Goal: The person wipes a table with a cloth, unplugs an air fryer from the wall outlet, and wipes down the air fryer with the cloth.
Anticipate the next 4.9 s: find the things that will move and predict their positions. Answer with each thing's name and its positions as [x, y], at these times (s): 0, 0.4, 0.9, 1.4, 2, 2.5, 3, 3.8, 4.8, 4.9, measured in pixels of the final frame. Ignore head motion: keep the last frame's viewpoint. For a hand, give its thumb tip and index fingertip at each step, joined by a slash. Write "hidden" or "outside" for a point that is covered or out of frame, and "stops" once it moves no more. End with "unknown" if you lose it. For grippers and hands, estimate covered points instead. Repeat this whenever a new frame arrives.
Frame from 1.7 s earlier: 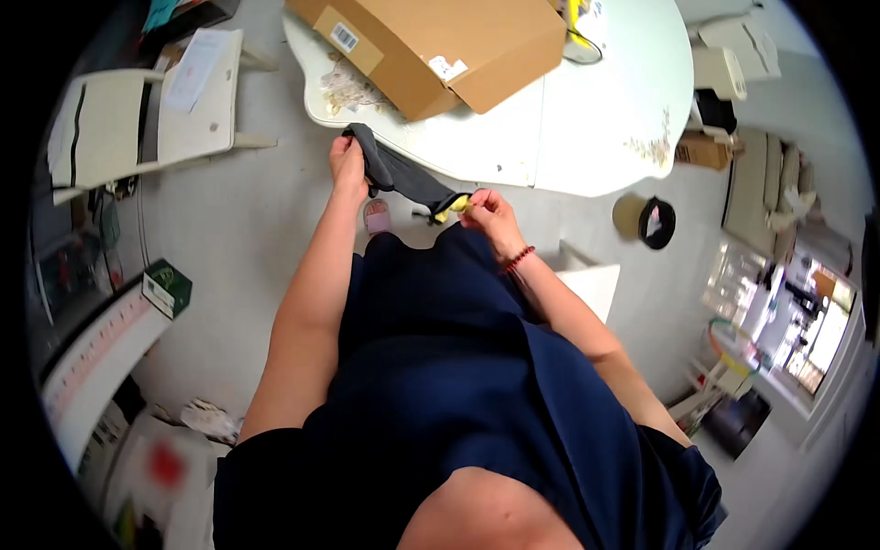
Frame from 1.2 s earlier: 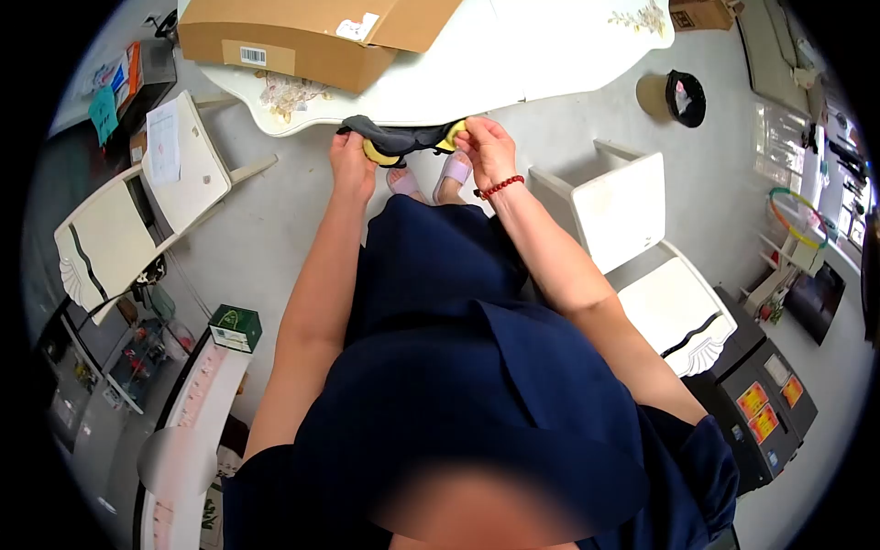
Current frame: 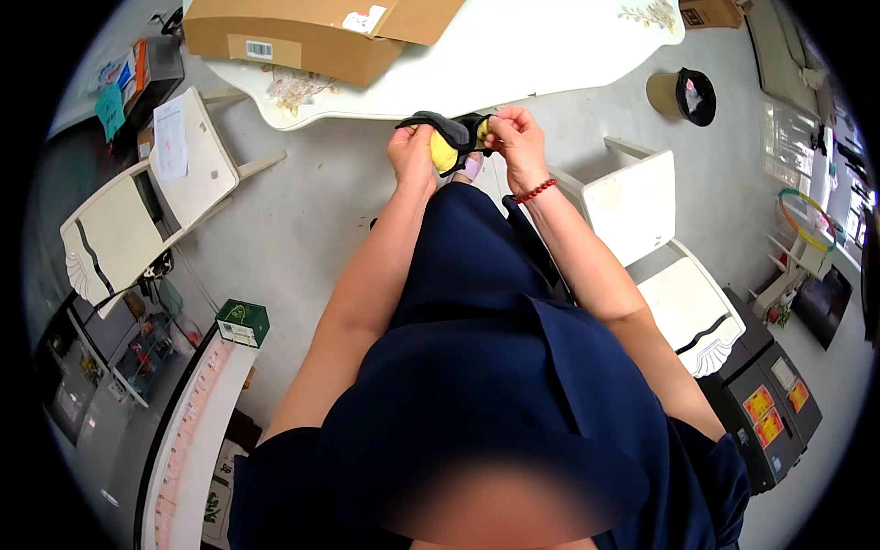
gray and yellow cleaning cloth: [450, 137] [423, 135] [398, 135] [434, 138] [382, 160] [340, 184] [340, 141] [356, 136] [273, 123] [268, 107]
left hand: [426, 122]/[426, 122] [383, 120]/[382, 120] [350, 115]/[350, 120] [397, 122]/[398, 122] [380, 157]/[387, 130] [359, 174]/[349, 159] [313, 126]/[331, 104] [329, 126]/[339, 105] [252, 120]/[260, 109] [243, 103]/[258, 88]
right hand: [490, 119]/[497, 116] [485, 132]/[492, 127] [477, 130]/[483, 124] [489, 126]/[491, 119] [437, 166]/[441, 139] [424, 156]/[423, 147] [433, 153]/[431, 146] [420, 150]/[416, 145] [297, 152]/[308, 147] [293, 156]/[306, 152]

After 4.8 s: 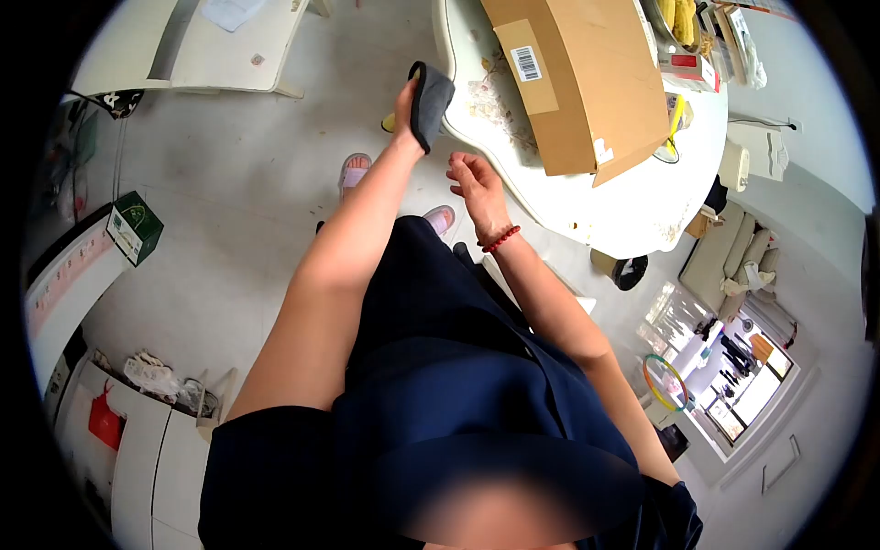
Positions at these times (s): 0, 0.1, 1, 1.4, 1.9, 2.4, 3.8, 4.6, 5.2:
gray and yellow cleaning cloth: [430, 102] [435, 82] [400, 119] [409, 126] [430, 147] [427, 137] [473, 175] [582, 245] [637, 257]
left hand: [413, 76]/[435, 79] [422, 53]/[445, 57] [438, 130]/[439, 124] [413, 91]/[428, 103] [424, 112]/[447, 126] [427, 108]/[437, 118] [479, 175]/[479, 180] [575, 225]/[577, 229] [638, 251]/[639, 254]
right hand: [454, 162]/[450, 159] [448, 160]/[444, 160] [436, 153]/[426, 162] [476, 153]/[464, 153] [480, 160]/[475, 158] [465, 141]/[463, 146] [517, 194]/[516, 203] [614, 262]/[611, 258] [659, 261]/[658, 260]

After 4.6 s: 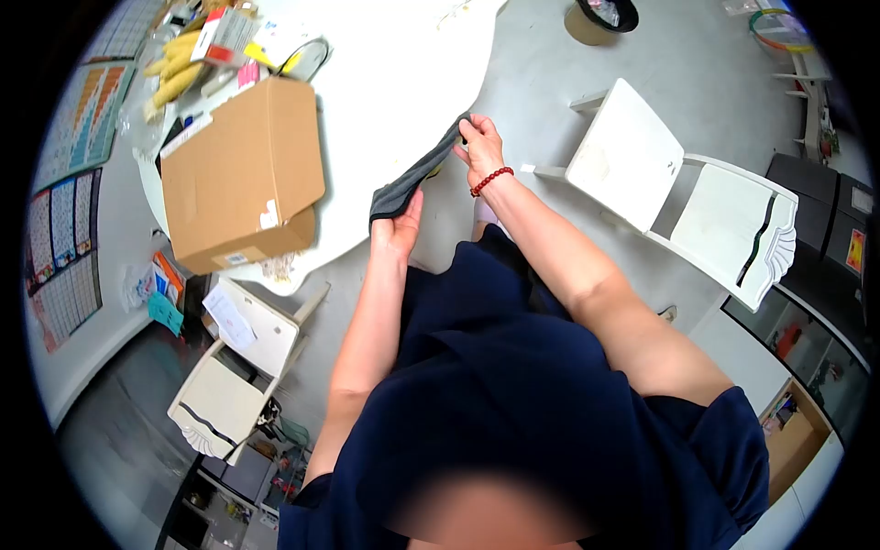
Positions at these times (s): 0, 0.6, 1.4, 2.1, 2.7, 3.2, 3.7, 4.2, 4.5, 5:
gray and yellow cleaning cloth: [417, 176] [477, 69] outside outside hidden hidden hidden hidden hidden hidden
left hand: [388, 187]/[399, 179] [468, 67]/[477, 61] outside outside unknown
right hand: [462, 120]/[463, 118] [501, 23]/[503, 21] outside outside unknown

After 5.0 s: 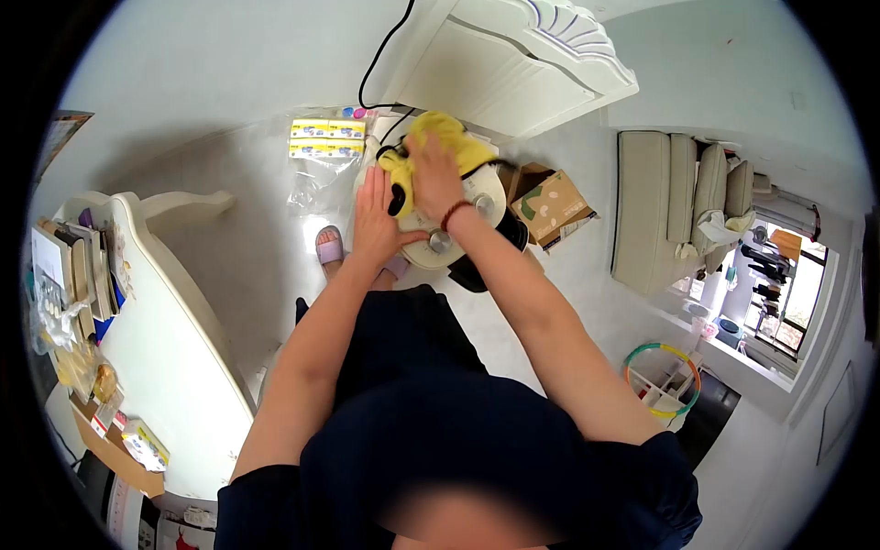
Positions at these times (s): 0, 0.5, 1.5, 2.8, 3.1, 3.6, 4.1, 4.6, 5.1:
gray and yellow cleaning cloth: [435, 155] [419, 163] [398, 165] [377, 176] [391, 149] [397, 150] [396, 157] [387, 171] [374, 173]
left hand: [425, 236]/[383, 172] [410, 229]/[389, 172] [399, 215]/[374, 171] [375, 196]/[368, 168] [427, 135]/[425, 120] [422, 150]/[417, 124] [401, 163]/[407, 140] [392, 197]/[407, 168] [365, 194]/[364, 177]
right hand: [414, 173]/[414, 138] [410, 204]/[405, 170] [403, 161]/[398, 149] [442, 147]/[467, 125] [444, 148]/[465, 124] [448, 142]/[462, 122] stops

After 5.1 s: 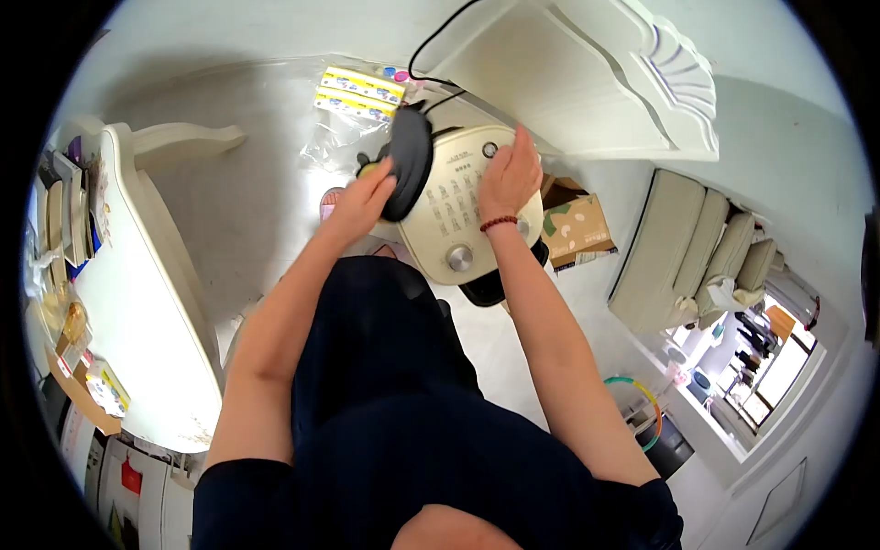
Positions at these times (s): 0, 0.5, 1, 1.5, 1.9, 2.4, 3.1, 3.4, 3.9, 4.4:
gray and yellow cleaning cloth: [406, 161] [396, 135] [431, 117] [456, 117] [427, 120] [417, 123] [417, 165] [437, 161] [445, 182] [514, 170]
left hand: [389, 183]/[392, 161] [397, 147]/[411, 135] [447, 136]/[453, 139] [466, 128]/[472, 131] [443, 127]/[455, 119] [423, 139]/[435, 127] [440, 211]/[454, 185] [443, 193]/[451, 182] [440, 219]/[449, 207] [451, 246]/[460, 179]
right hand: [504, 147]/[521, 127] [499, 145]/[520, 125] [500, 146]/[521, 126] [498, 143]/[520, 125] [499, 145]/[523, 126] [499, 145]/[522, 126] [500, 146]/[521, 129] [504, 152]/[525, 131] [461, 189]/[457, 178] [541, 232]/[543, 223]

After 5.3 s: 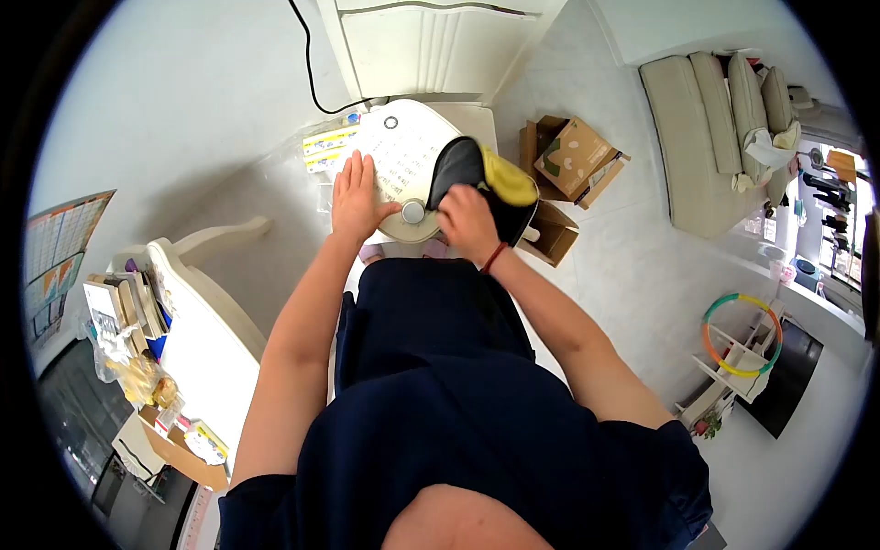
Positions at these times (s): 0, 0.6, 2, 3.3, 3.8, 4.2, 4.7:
gray and yellow cleaning cloth: [477, 179] [467, 202] [428, 190] [439, 157] [445, 143] [442, 141] [469, 146]
left hand: [396, 206]/[366, 156] [397, 206]/[368, 156] [396, 207]/[364, 158] [396, 206]/[363, 156] [365, 151]/[350, 134] outside outside
right hand: [441, 214]/[447, 211] [432, 229]/[435, 225] [427, 191]/[427, 185] [431, 172]/[430, 169] [447, 146]/[452, 139] [448, 147]/[454, 140] [477, 141]/[479, 139]

